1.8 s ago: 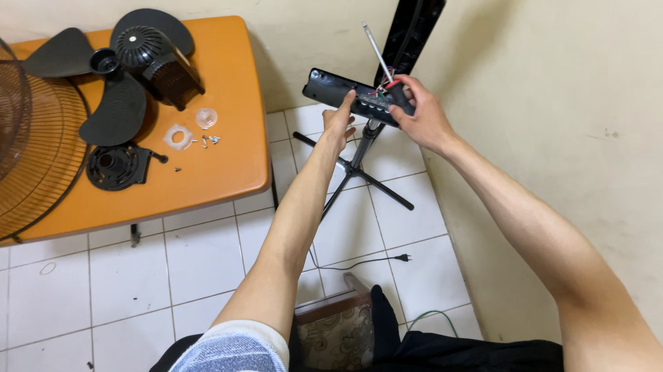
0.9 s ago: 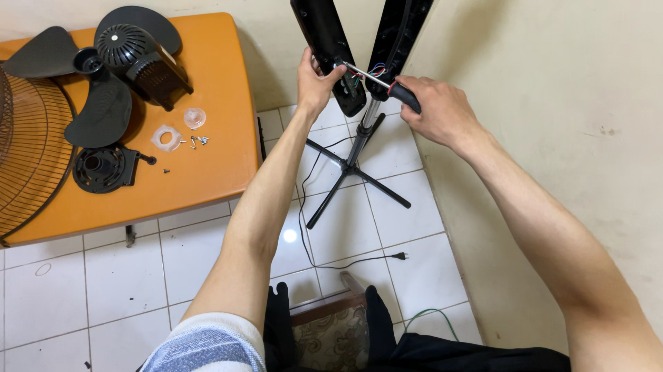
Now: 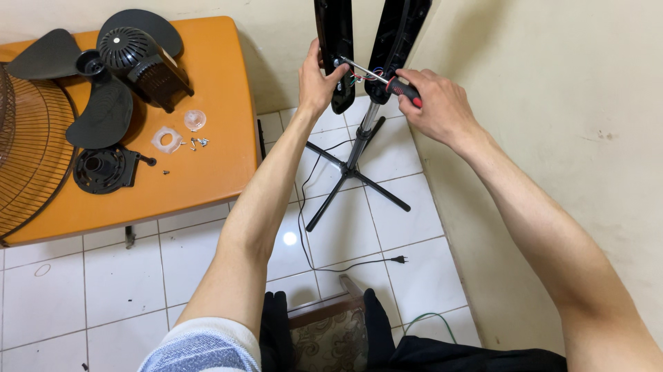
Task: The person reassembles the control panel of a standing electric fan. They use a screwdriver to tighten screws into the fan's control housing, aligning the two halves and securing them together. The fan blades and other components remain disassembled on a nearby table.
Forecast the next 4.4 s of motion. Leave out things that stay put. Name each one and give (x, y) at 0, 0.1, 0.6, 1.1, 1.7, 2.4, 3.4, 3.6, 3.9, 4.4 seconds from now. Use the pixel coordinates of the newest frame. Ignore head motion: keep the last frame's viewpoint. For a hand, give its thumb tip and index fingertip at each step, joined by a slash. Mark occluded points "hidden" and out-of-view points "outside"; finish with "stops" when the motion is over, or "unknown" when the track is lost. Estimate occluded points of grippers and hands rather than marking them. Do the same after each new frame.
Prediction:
left hand: (347, 67)/(331, 37) (347, 67)/(330, 33) (340, 62)/(326, 37) (341, 62)/(323, 30) (340, 64)/(326, 25) (342, 64)/(326, 24) (339, 65)/(325, 27) stops
right hand: (403, 97)/(399, 73) (406, 98)/(402, 81) (400, 94)/(397, 85) (395, 101)/(399, 87) (393, 108)/(405, 82) (399, 96)/(402, 86) (395, 99)/(403, 88) (397, 93)/(397, 92) (398, 97)/(399, 93) (396, 94)/(400, 85)

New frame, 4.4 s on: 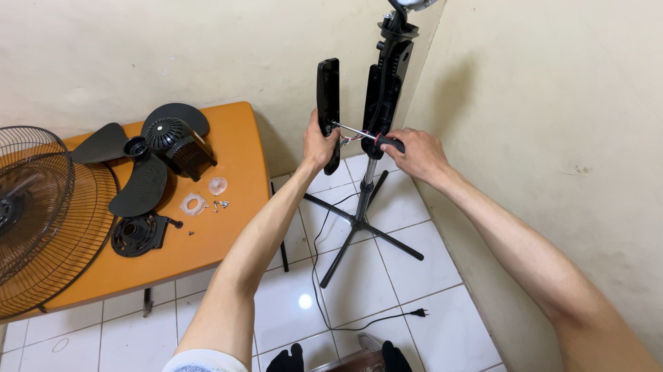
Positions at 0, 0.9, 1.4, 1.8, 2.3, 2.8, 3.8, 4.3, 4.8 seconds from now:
red and black screwdriver: (375, 138) (392, 156) (380, 151) (385, 150) (383, 149) (380, 150) stops
black control panel cover: (329, 114) (338, 142) (330, 142) (332, 134) stops
left hand: (336, 129)/(321, 104) (354, 160)/(348, 157) (351, 156)/(331, 135) (349, 152)/(336, 135) (347, 152)/(335, 133) (347, 151)/(333, 130) stops
right hand: (382, 148)/(386, 139) (409, 164)/(406, 150) (398, 160)/(396, 145) (393, 156)/(399, 153) (392, 155)/(393, 152) (389, 160)/(392, 149) (386, 154)/(386, 150) (388, 153)/(388, 149) (389, 160)/(389, 145)

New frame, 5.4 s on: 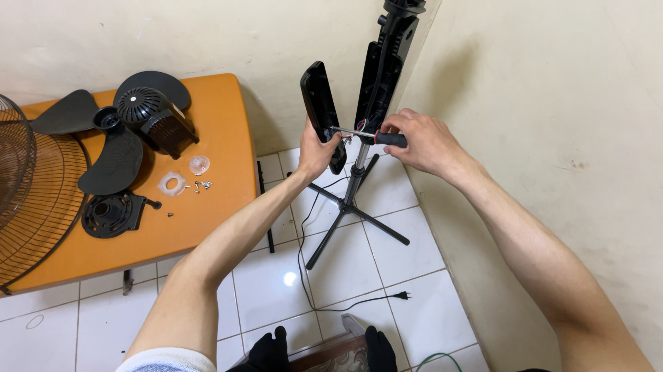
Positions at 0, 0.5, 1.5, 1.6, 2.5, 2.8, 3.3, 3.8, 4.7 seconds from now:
black control panel cover: (323, 116) (324, 115) (325, 115) (325, 115) (324, 115) (326, 114) (337, 100) stops
left hand: (338, 134)/(324, 109) (339, 134)/(326, 109) (339, 134)/(324, 107) (339, 134)/(324, 108) (338, 134)/(324, 108) (339, 133)/(325, 103) (339, 123)/(332, 82) stops

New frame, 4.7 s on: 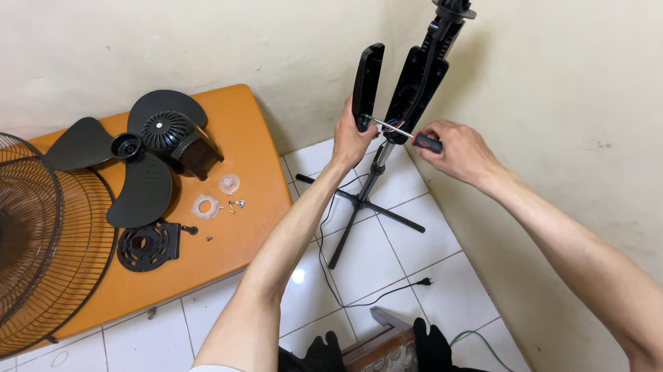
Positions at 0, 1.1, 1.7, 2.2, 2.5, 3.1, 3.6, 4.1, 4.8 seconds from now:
left hand: (370, 123)/(357, 85) (366, 123)/(355, 81) (363, 118)/(355, 78) (366, 121)/(352, 80) (366, 120)/(351, 79) (362, 123)/(352, 102) stops
right hand: (419, 148)/(422, 139) (423, 144)/(423, 140) (419, 148)/(420, 134) (425, 142)/(425, 131) stops

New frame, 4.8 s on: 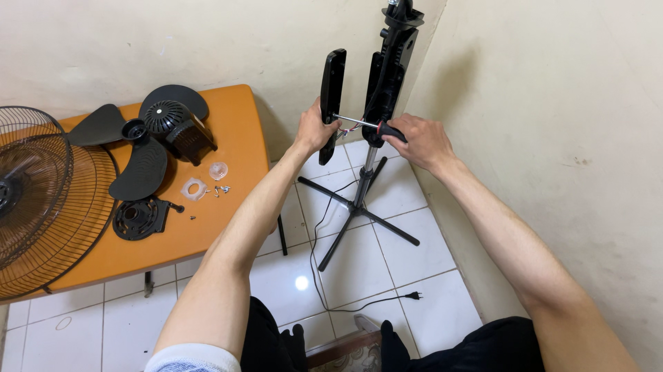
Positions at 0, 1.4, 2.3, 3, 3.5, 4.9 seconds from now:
right hand: (386, 139)/(391, 129) (385, 141)/(390, 126) (382, 146)/(385, 148) (381, 146)/(382, 147) (381, 142)/(386, 144) (379, 143)/(384, 126)

